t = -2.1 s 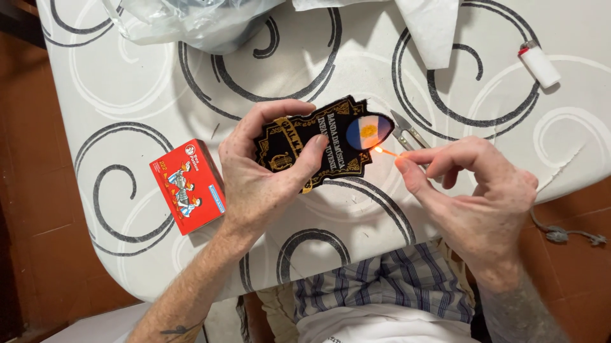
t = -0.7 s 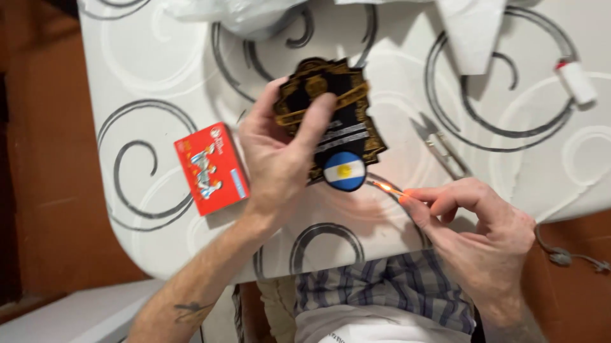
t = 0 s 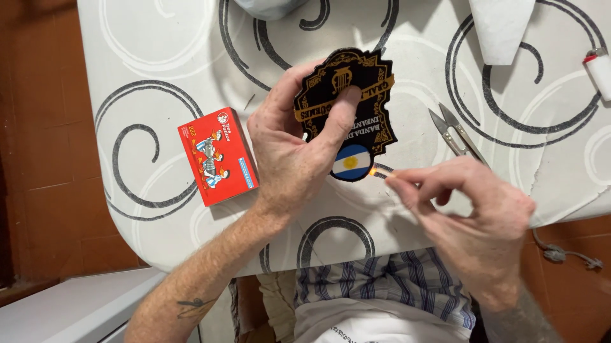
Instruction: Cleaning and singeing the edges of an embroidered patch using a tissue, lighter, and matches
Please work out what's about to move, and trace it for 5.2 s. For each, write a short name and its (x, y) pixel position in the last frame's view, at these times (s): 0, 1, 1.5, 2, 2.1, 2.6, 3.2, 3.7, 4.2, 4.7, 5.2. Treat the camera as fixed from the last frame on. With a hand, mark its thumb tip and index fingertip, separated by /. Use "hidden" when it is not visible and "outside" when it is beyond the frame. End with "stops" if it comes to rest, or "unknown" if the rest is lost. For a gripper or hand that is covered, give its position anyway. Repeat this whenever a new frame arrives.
black and gold embroidered patch: (348, 111) (318, 120) (297, 126) (281, 111) (310, 124) (339, 185) (274, 290) (281, 251) (346, 193) (383, 116) (374, 119)
wooden matchstick: (381, 172) outside (402, 235) (580, 271) (608, 277) (590, 175) (207, 136) stops
right hand: (397, 183)/(418, 193) outside (447, 252)/(442, 244) unknown

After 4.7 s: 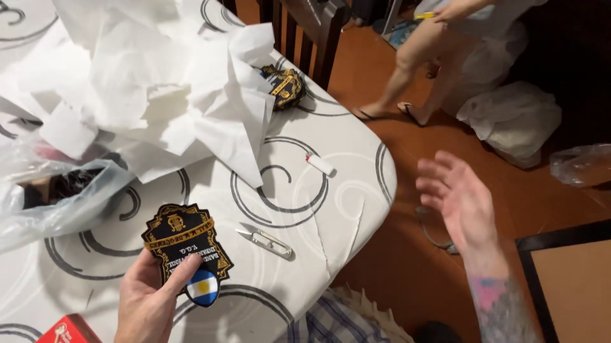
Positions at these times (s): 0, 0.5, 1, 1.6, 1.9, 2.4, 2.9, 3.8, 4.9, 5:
black and gold embroidered patch: (188, 252) (181, 258) (158, 254) (148, 256) (146, 255) (141, 255) (141, 252) (141, 253) (157, 261) (158, 258)
yellow lighter with metal top: (425, 15) (425, 15) (240, 137) (239, 257) (231, 262) (206, 269) (198, 299) (201, 302) (258, 277) (263, 256)
left hand: (195, 260)/(186, 232) (187, 262)/(180, 238) (161, 259)/(161, 236) (157, 270)/(146, 249) (156, 271)/(144, 251) (152, 270)/(139, 255) (152, 269)/(141, 259) (153, 269)/(140, 265) (173, 280)/(166, 251) (173, 277)/(160, 250)
right hand: (449, 168)/(433, 157) (403, 27)/(380, 50) (260, 146)/(251, 132) (251, 256)/(241, 255) (242, 254)/(239, 259) (225, 255)/(227, 248) (208, 292)/(215, 281) (203, 300)/(212, 287) (239, 269)/(242, 264) (251, 249)/(253, 247)

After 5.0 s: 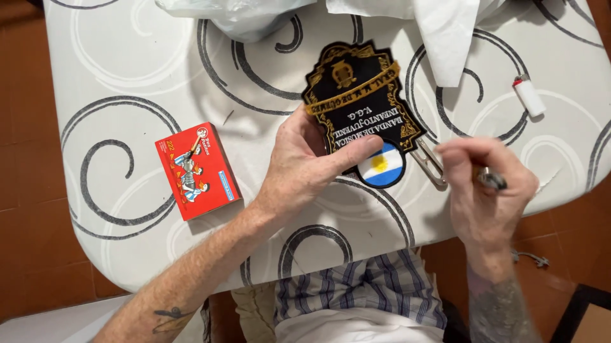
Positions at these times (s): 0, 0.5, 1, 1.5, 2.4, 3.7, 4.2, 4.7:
black and gold embroidered patch: (361, 112) (361, 107) (363, 110) (362, 111) (368, 119) (365, 124) (386, 119) (391, 122)
yellow lighter with metal top: (488, 178) (443, 179) (395, 190) (408, 176) (454, 189) (418, 177) (422, 179) (420, 174)
left hand: (375, 145)/(361, 104) (368, 133)/(356, 100) (368, 134)/(357, 103) (369, 134)/(358, 104) (373, 140)/(366, 102) stops
right hand: (456, 161)/(438, 158) (439, 180)/(453, 172) (387, 192)/(404, 187) (394, 179)/(418, 181) (403, 171)/(413, 163) (396, 183)/(426, 168) (400, 189)/(426, 172) (401, 180)/(427, 171)

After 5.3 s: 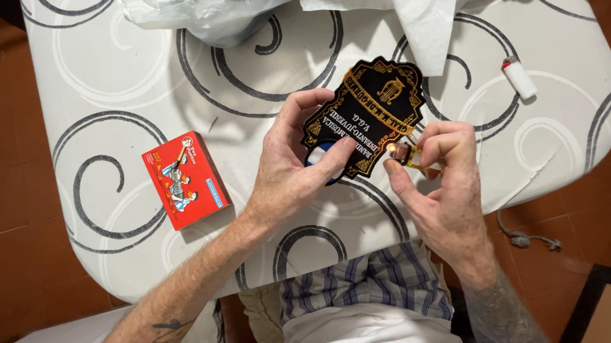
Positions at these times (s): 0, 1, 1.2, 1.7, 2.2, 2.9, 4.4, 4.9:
black and gold embroidered patch: (365, 118) (370, 127) (384, 139) (373, 176) (382, 206) (376, 217) (404, 190) (396, 209)
yellow lighter with metal top: (411, 158) (472, 134) (477, 160) (487, 161) (473, 176) (465, 189) (502, 228) (485, 187)
left hand: (350, 141)/(334, 99) (352, 143)/(347, 111) (360, 145)/(365, 135) (346, 142)/(336, 182) (355, 153)/(333, 190) (357, 157)/(319, 194) (365, 158)/(388, 172) (379, 170)/(384, 197)
right hand: (390, 165)/(421, 162) (447, 135)/(472, 111) (433, 141)/(421, 152) (446, 144)/(422, 151) (420, 159)/(403, 160) (425, 174)/(395, 184) (457, 192)/(454, 207) (433, 168)/(419, 180)

